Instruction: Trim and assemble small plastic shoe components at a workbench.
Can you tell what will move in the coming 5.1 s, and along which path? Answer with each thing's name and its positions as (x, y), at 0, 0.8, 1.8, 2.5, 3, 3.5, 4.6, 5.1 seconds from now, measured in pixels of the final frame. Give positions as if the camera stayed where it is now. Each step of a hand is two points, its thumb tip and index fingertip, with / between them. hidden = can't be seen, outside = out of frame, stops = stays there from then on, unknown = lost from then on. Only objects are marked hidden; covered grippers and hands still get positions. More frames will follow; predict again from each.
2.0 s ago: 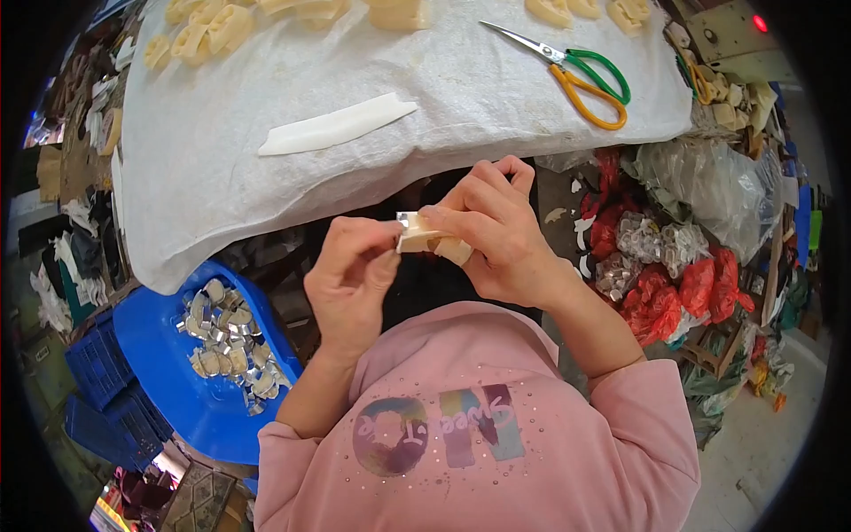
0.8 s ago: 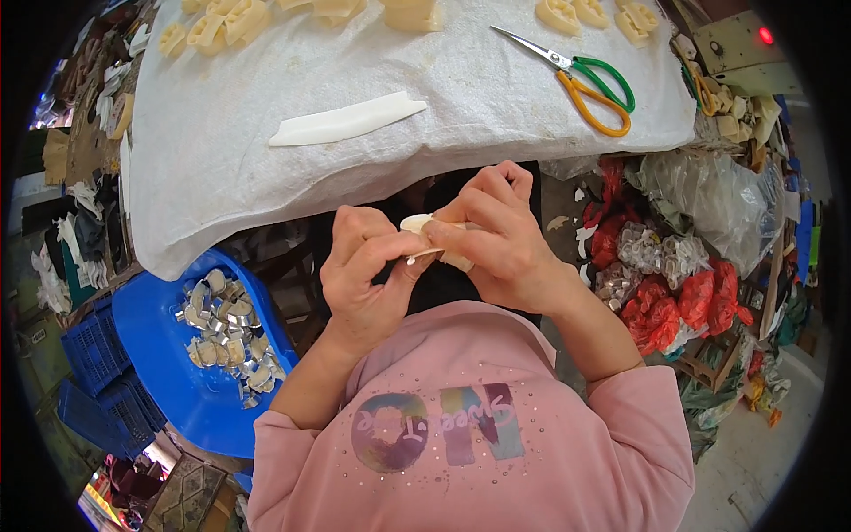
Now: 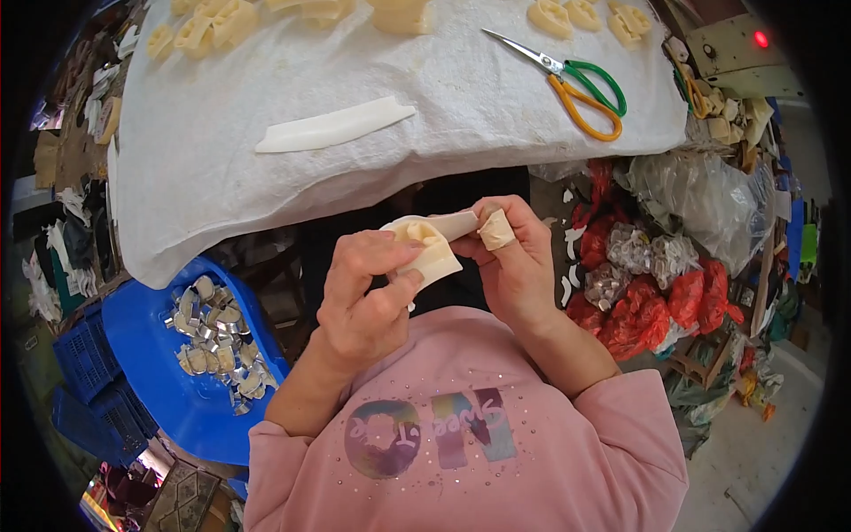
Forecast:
cream plastic heel with silver wrap: (423, 249) (424, 234) (421, 235) (442, 249) (437, 250) (466, 212) (426, 243) (435, 261)
left hand: (422, 278)/(416, 278) (427, 265)/(428, 262) (423, 252)/(403, 255) (441, 242)/(420, 233) (429, 240)/(414, 232) (420, 317)/(427, 223) (400, 213)/(412, 164) (364, 202)/(418, 156)
right hand: (494, 212)/(470, 209) (459, 228)/(444, 226) (466, 227)/(443, 159) (454, 222)/(453, 213) (507, 172)/(476, 165) (467, 250)/(473, 140) (421, 278)/(429, 169) (413, 212)/(412, 216)

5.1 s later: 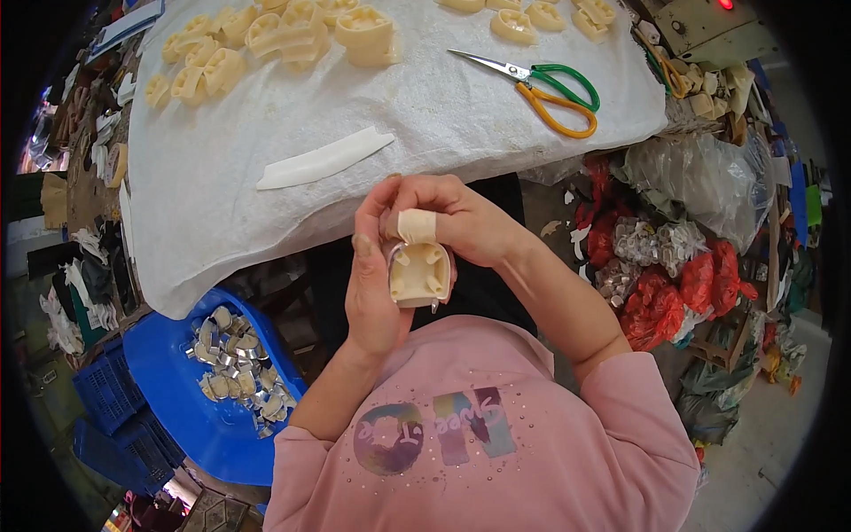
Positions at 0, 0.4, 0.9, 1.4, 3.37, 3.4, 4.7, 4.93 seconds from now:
cream plastic heel with silver wrap: (419, 273) (413, 269) (388, 251) (397, 257) (376, 233) (375, 233) (411, 257) (414, 253)
left hand: (345, 227)/(394, 180) (364, 226)/(384, 182) (347, 224)/(366, 186) (348, 232)/(375, 217) (316, 219)/(356, 186) (309, 219)/(352, 184) (416, 266)/(401, 212) (423, 260)/(403, 217)
right hand: (394, 231)/(395, 235) (401, 241)/(384, 236) (412, 254)/(380, 207) (412, 254)/(383, 213) (443, 237)/(427, 199) (450, 227)/(435, 191) (416, 221)/(408, 217) (426, 218)/(406, 219)

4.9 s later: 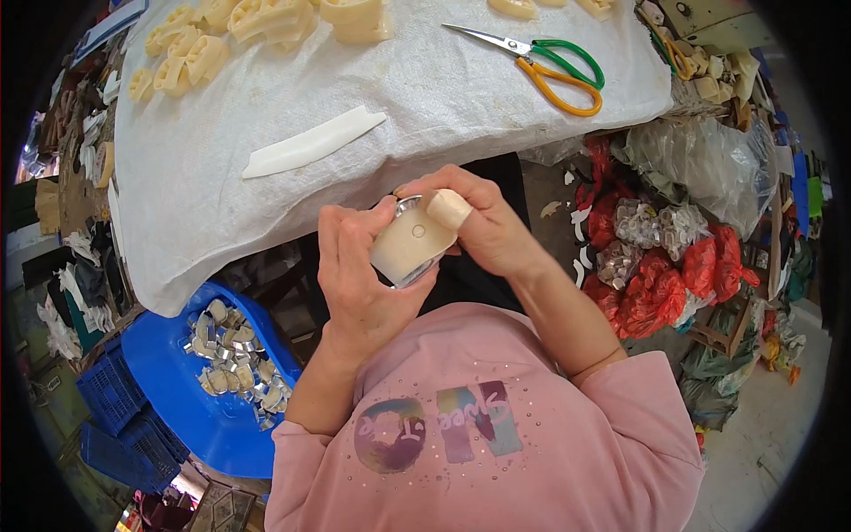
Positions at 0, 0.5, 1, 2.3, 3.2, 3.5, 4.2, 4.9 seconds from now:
cream plastic heel with silver wrap: (411, 239) (402, 227) (402, 220) (431, 246) (460, 250) (426, 210) (381, 218) (430, 142)
left hand: (420, 247)/(398, 202) (414, 235)/(391, 192) (411, 228)/(384, 183) (413, 264)/(410, 259) (454, 275)/(435, 249) (421, 248)/(405, 232) (373, 232)/(383, 244) (433, 182)/(421, 169)
right hand: (423, 202)/(401, 203) (430, 193)/(402, 174) (411, 212)/(401, 169) (423, 205)/(406, 218) (434, 176)/(401, 206) (490, 151)/(471, 145) (547, 99)/(542, 69) (547, 84)/(556, 40)

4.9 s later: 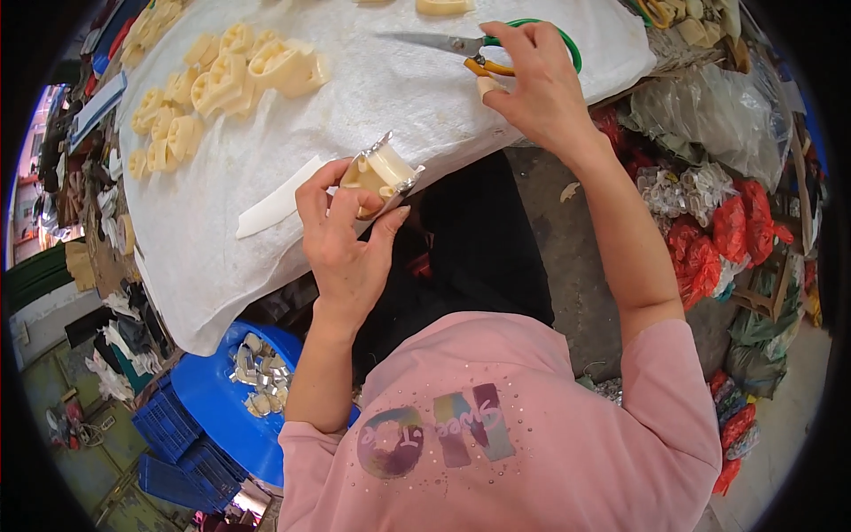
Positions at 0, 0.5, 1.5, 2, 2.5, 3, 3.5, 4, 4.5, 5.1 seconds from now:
cream plastic heel with silver wrap: (380, 176) (403, 144) (394, 147) (403, 144) (405, 144) (401, 145) (403, 142) (406, 140) (405, 142) (378, 132)
green and orange handled scissors: (479, 49) (559, 84) (506, 74) (521, 55) (518, 33) (453, 33) (529, 36) (517, 25) (519, 48) (513, 55)
left hand: (394, 212)/(373, 207) (397, 179)/(392, 161) (393, 179)/(392, 163) (394, 177)/(392, 163) (397, 179)/(394, 161) (399, 175)/(394, 158) (397, 175)/(392, 160) (397, 175)/(392, 158) (401, 174)/(395, 157) (386, 164)/(372, 150)
right hand: (496, 78)/(491, 27) (550, 112)/(546, 61) (494, 110)/(483, 58) (512, 80)/(491, 36) (479, 62)/(472, 20) (447, 64)/(437, 25) (516, 60)/(504, 20) (481, 64)/(474, 26) (503, 71)/(494, 40) (497, 81)/(493, 47)

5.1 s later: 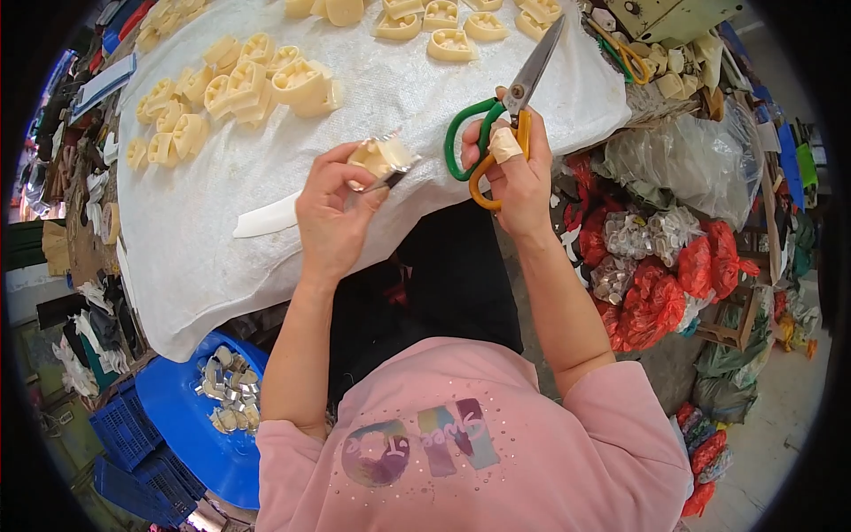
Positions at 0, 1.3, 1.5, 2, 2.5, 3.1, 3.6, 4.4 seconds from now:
cream plastic heel with silver wrap: (382, 162) (370, 199) (337, 237) (247, 295) (240, 423) hidden hidden hidden
green and orange handled scissors: (511, 109) (508, 83) (470, 99) (432, 108) (418, 115) stops
left hand: (385, 193)/(374, 179) (377, 233)/(362, 226) (355, 269)/(335, 265) (268, 314)/(253, 314) (247, 418)/(219, 426) (311, 332)/(295, 318) outside (344, 333)/(348, 322)
right hand: (493, 130)/(492, 98) (482, 117)/(491, 74) (460, 136)/(471, 75) (459, 140)/(451, 109) (415, 161)/(401, 133) (394, 187)/(372, 165) (362, 195)/(343, 174) (315, 217)/(294, 200)

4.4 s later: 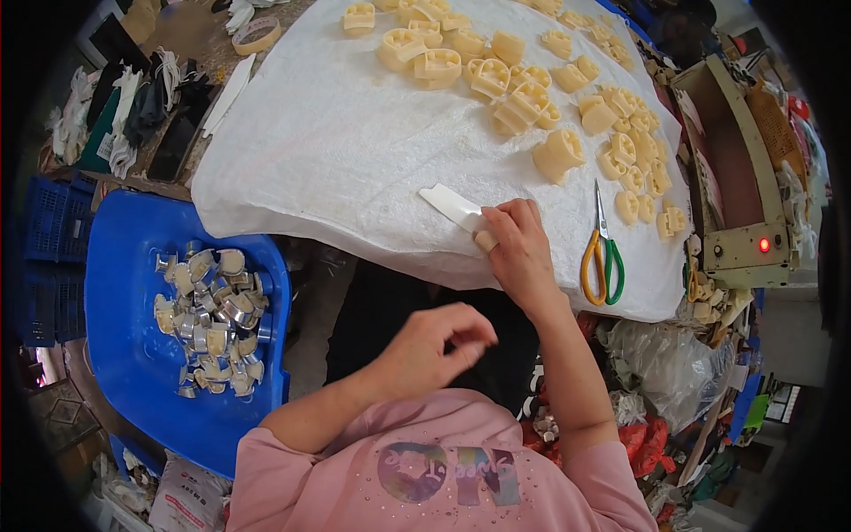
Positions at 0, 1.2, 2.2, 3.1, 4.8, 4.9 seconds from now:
curved white strip: (468, 215) (447, 245) (466, 178) (519, 188) (509, 217) (519, 223)
cream plastic heel block: (558, 156) (558, 156) (558, 156) (576, 180) (558, 191) (554, 189)
cream plastic heel block: (568, 146) (568, 146) (568, 146) (583, 167) (573, 184) (569, 182)
left hand: (478, 350)/(487, 344) (433, 238)/(461, 228) (443, 184)/(470, 168) (505, 195)/(514, 173) (493, 210)/(511, 193) (505, 218)/(522, 202)
right hand: (485, 240)/(485, 214) (557, 181)/(582, 125) (530, 214)/(561, 160) (560, 189)/(587, 182) (556, 223)/(568, 191) (551, 219)/(561, 187)

